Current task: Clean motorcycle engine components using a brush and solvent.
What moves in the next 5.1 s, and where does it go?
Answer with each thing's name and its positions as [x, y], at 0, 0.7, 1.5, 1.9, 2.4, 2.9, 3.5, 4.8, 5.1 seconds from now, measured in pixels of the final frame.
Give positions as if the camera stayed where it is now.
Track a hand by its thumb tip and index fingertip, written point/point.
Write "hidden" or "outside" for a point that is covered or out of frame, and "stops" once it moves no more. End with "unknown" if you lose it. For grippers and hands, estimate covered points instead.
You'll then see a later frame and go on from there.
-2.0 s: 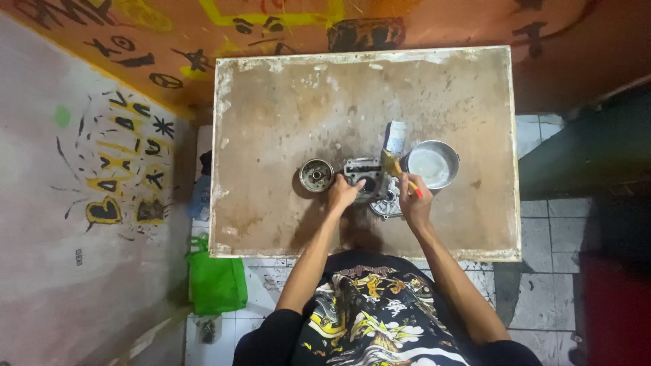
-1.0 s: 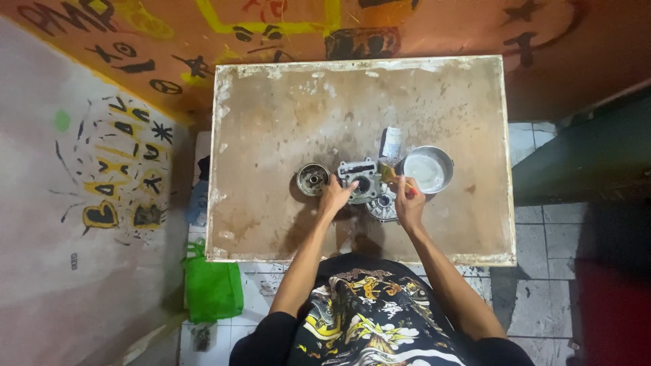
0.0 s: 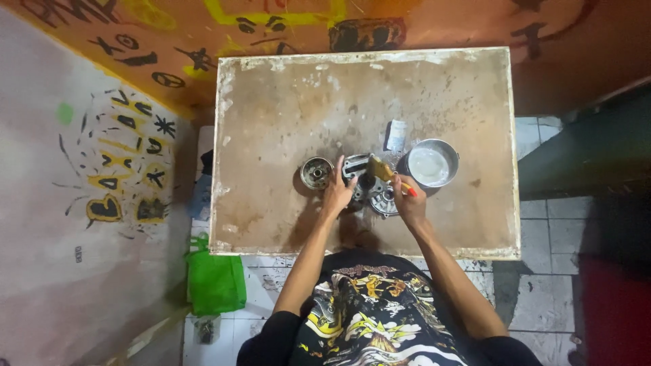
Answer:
paintbrush with red-tipped handle: [391, 176] [398, 163] [369, 183] [363, 189] [375, 173] [385, 171] [366, 201] [393, 162] [356, 186]
left hand: [357, 178]/[340, 155] [343, 160]/[333, 156] [346, 165]/[334, 160] [346, 168]/[333, 157] [348, 169]/[335, 161] [349, 166]/[337, 161] [343, 169]/[333, 158] stops
right hand: [395, 178]/[395, 176] [399, 164]/[398, 164] [371, 180]/[373, 180] [363, 197]/[365, 191] [373, 176]/[376, 176] [385, 177]/[383, 172] [367, 204]/[370, 201] [386, 166]/[388, 164] [360, 193]/[360, 189]

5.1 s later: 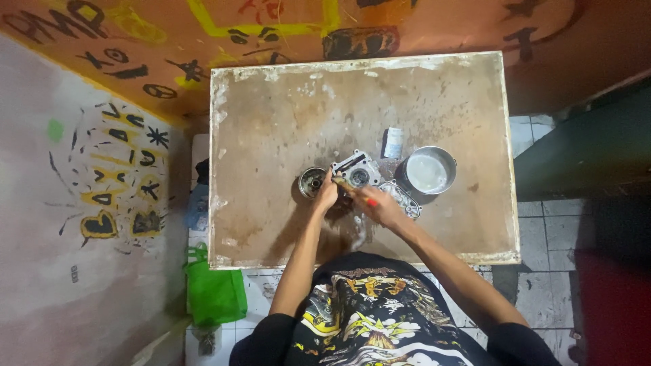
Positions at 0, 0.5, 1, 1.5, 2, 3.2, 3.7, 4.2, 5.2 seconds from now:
paintbrush with red-tipped handle: [353, 191] [359, 198] [367, 205] [366, 209] [366, 204] [375, 196] [367, 204] [366, 205] [375, 178]
right hand: [358, 198]/[358, 194] [363, 206]/[362, 199] [370, 212]/[368, 204] [369, 214]/[372, 210] [371, 207]/[370, 204] [376, 201]/[377, 194] [365, 204]/[366, 201] [365, 208]/[367, 205] [374, 185]/[374, 179]

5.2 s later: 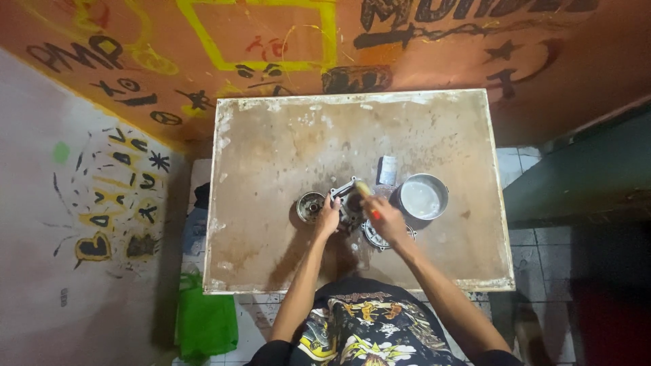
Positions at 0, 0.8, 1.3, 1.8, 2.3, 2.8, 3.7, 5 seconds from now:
paintbrush with red-tipped handle: [368, 200] [367, 218] [357, 211] [351, 211] [345, 210] [343, 210] [376, 214] [368, 205]
right hand: [367, 206]/[367, 201] [364, 218]/[367, 215] [357, 214]/[356, 208] [353, 218]/[354, 211] [348, 214]/[347, 207] [347, 215]/[343, 208] [374, 219]/[376, 212] [370, 209]/[369, 199]

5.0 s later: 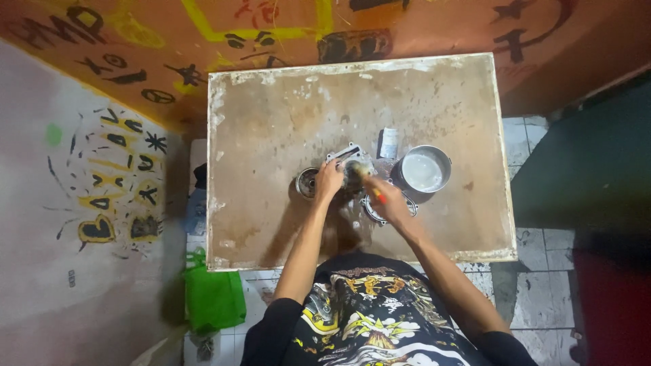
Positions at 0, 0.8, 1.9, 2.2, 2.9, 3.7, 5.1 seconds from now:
paintbrush with red-tipped handle: [368, 182] [388, 172] [380, 175] [393, 179] [439, 172] [367, 170] [375, 151]
right hand: [370, 186]/[369, 176] [383, 176]/[379, 170] [386, 177]/[381, 163] [390, 180]/[388, 175] [437, 168]/[439, 170] [369, 176]/[365, 166] [375, 154]/[374, 152]

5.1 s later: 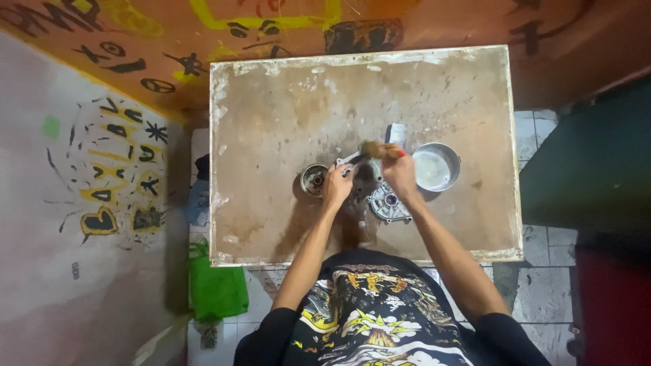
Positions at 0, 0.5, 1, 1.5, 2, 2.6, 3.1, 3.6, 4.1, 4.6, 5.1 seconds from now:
paintbrush with red-tipped handle: [382, 150] [375, 163] [379, 177] [371, 184] [367, 199] [364, 203] [366, 199] [375, 194] [379, 178] [392, 164] [373, 183]
right hand: [383, 153]/[382, 151] [372, 171]/[372, 159] [380, 190]/[375, 179] [379, 199]/[373, 184] [374, 210]/[368, 195] [373, 213]/[360, 200] [372, 207]/[361, 196] [378, 201]/[370, 193] [381, 181]/[377, 178] [391, 165]/[390, 162] [378, 197]/[370, 183]

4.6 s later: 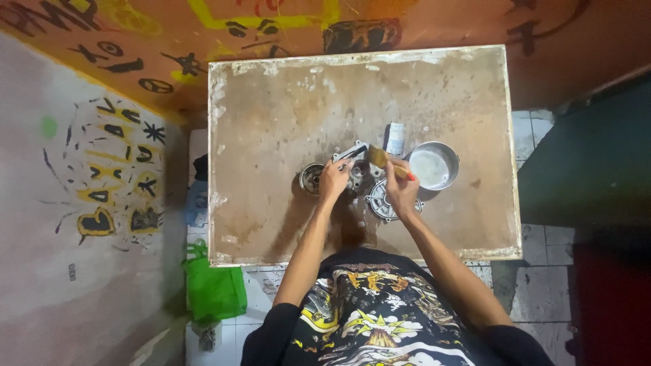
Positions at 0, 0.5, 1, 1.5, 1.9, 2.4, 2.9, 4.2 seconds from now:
paintbrush with red-tipped handle: [390, 164] [370, 182] [376, 176] [380, 171] [379, 171] [382, 170] [380, 171] [389, 159]
right hand: [389, 164]/[387, 161] [375, 197]/[367, 183] [378, 186]/[375, 177] [380, 180]/[377, 171] [380, 179]/[376, 172] [386, 177]/[380, 167] [379, 175]/[378, 163] [384, 159]/[386, 156]

